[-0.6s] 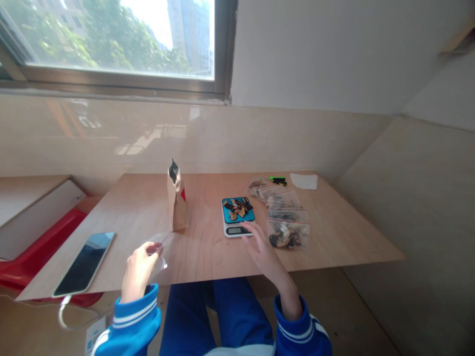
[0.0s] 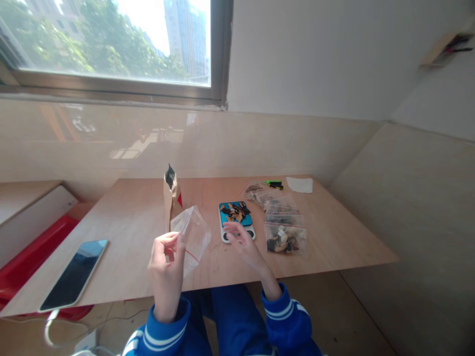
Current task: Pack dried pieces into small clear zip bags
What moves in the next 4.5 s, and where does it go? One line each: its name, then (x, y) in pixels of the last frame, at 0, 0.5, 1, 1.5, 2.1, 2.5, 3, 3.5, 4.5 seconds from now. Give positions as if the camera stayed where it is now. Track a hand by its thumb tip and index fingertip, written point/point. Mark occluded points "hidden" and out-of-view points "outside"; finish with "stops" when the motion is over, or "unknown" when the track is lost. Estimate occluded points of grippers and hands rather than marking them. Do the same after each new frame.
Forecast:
small clear zip bag: (189, 238) (200, 242) (209, 231) (211, 226) (212, 225) (209, 227) stops
handful of dark dried pieces: (235, 212) (231, 211) (233, 212) (240, 203) (220, 214) (212, 227) (208, 228) stops
left hand: (181, 239)/(179, 241) (191, 239)/(190, 244) (200, 226)/(199, 232) (204, 224)/(203, 231) (205, 219)/(204, 223) (198, 220)/(196, 225) (192, 221)/(192, 226) stops
right hand: (229, 232)/(224, 226) (228, 218)/(229, 208) (234, 212)/(231, 210) (244, 200)/(242, 198) (220, 208)/(219, 207) (212, 215)/(203, 211) (228, 211)/(226, 206) (233, 202)/(230, 195) (234, 213)/(226, 211)

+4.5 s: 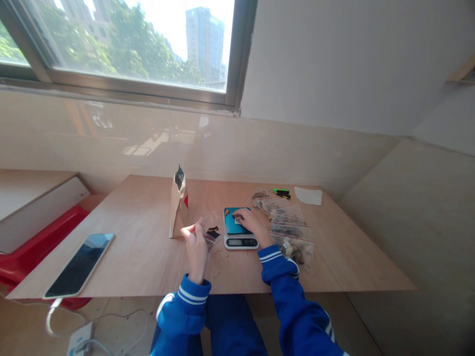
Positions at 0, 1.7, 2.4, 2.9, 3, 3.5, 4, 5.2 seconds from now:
small clear zip bag: (212, 232) (210, 233) (213, 247) (226, 237) (225, 238) (226, 241) (228, 241) (232, 241)
handful of dark dried pieces: (212, 233) (212, 234) (216, 253) (221, 248) (220, 247) (219, 250) (220, 249) (224, 248)
left hand: (198, 223)/(195, 229) (197, 224)/(193, 228) (203, 228)/(209, 231) (211, 232)/(213, 230) (206, 229)/(207, 229) (198, 227)/(203, 227) (202, 228)/(203, 233) (201, 234)/(205, 231)
right hand: (239, 219)/(231, 217) (227, 194)/(223, 193) (228, 226)/(228, 225) (246, 221)/(246, 222) (247, 222)/(248, 224) (257, 224)/(252, 225) (257, 225)/(252, 224) (268, 226)/(263, 228)

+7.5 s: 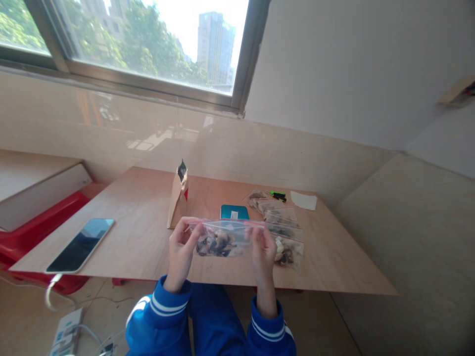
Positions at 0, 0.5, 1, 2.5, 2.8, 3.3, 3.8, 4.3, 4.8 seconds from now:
small clear zip bag: (223, 239) (224, 243) (221, 242) (224, 244) (224, 244) (221, 245) (222, 240) (222, 242) (285, 257)
handful of dark dried pieces: (217, 244) (217, 250) (214, 248) (220, 246) (220, 246) (219, 247) (220, 243) (219, 246) (280, 262)
left hand: (201, 226)/(202, 226) (202, 228)/(202, 229) (207, 227)/(206, 225) (216, 233)/(216, 236) (215, 232)/(212, 235) (216, 233)/(216, 234) (221, 233)/(221, 235) (220, 233)/(220, 236) (181, 222)/(186, 224)
right hand: (254, 227)/(245, 228) (256, 229)/(249, 232) (240, 227)/(238, 221) (234, 231)/(232, 235) (234, 230)/(232, 235) (228, 236)/(222, 233) (227, 229)/(226, 233) (226, 231)/(224, 234) (296, 243)/(313, 241)

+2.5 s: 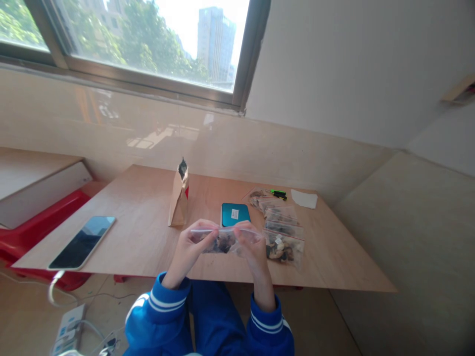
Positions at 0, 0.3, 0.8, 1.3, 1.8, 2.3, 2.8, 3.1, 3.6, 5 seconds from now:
small clear zip bag: (225, 241) (225, 241) (222, 243) (223, 238) (223, 240) (285, 255) (287, 262) (287, 262) (287, 262) (237, 252)
handful of dark dried pieces: (221, 243) (221, 243) (219, 245) (221, 241) (220, 244) (280, 260) hidden hidden hidden (244, 266)
left hand: (217, 231)/(217, 234) (216, 230)/(213, 233) (217, 230)/(217, 231) (222, 231)/(222, 233) (221, 231)/(221, 233) (182, 220)/(186, 222) (187, 234)/(190, 239) (195, 250)/(196, 253) (214, 269)/(216, 270) (231, 231)/(240, 250)
right hand: (235, 229)/(233, 232) (235, 228)/(233, 233) (229, 234)/(222, 231) (228, 227)/(226, 230) (227, 228)/(225, 231) (296, 240)/(313, 239) (277, 248)/(279, 240) (277, 248)/(280, 240) (278, 248)/(281, 239) (244, 251)/(234, 249)

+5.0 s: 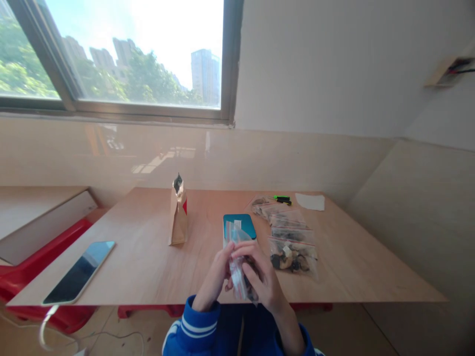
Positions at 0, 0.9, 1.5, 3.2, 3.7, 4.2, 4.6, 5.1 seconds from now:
brown paper pouch with red label: (178, 212) (178, 212) (178, 212) (178, 212) (178, 212) (178, 212) (176, 210) (189, 206)
small clear zip bag: (241, 265) (186, 263) (217, 269) (194, 257) (189, 262) (176, 268) (163, 274) (163, 274)
handful of dark dried pieces: (247, 280) (225, 277) (212, 275) (202, 264) (208, 245) (210, 238) (216, 245) (204, 204)
few dark dried pieces: hidden hidden hidden hidden (189, 272) (179, 276) (172, 279) (172, 279)
left hand: (231, 242)/(243, 262) (194, 258)/(202, 270) (202, 266)/(203, 280) (192, 255)/(198, 251) (188, 253)/(194, 256) unknown
right hand: (244, 261)/(233, 260) (201, 267)/(196, 264) (235, 253)/(238, 258) (198, 269)/(193, 252) (206, 243)/(209, 236) (210, 236)/(213, 231) (217, 242)/(219, 237) (207, 202)/(207, 200)

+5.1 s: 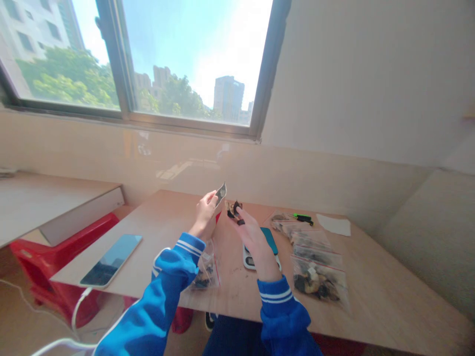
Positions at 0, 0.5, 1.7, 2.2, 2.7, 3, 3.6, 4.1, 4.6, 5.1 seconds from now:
brown paper pouch with red label: (215, 212) (218, 214) (206, 219) stops
handful of dark dried pieces: (235, 211) (229, 195) hidden hidden hidden hidden hidden hidden hidden hidden
few dark dried pieces: (203, 278) (203, 278) (203, 278) (205, 279) (214, 270) (219, 264) (224, 183) hidden hidden hidden
left hand: (216, 197)/(218, 193) (215, 197)/(218, 193) (182, 238)/(182, 232) (201, 273)/(201, 268) (194, 272)/(192, 259) (191, 275)/(193, 260) (195, 279)/(196, 268) (198, 276)/(200, 264) (200, 276)/(202, 267) (195, 277)/(196, 257)
right hand: (238, 208)/(237, 207) (227, 194)/(227, 190) (219, 269)/(211, 269) (207, 282)/(201, 264) unknown

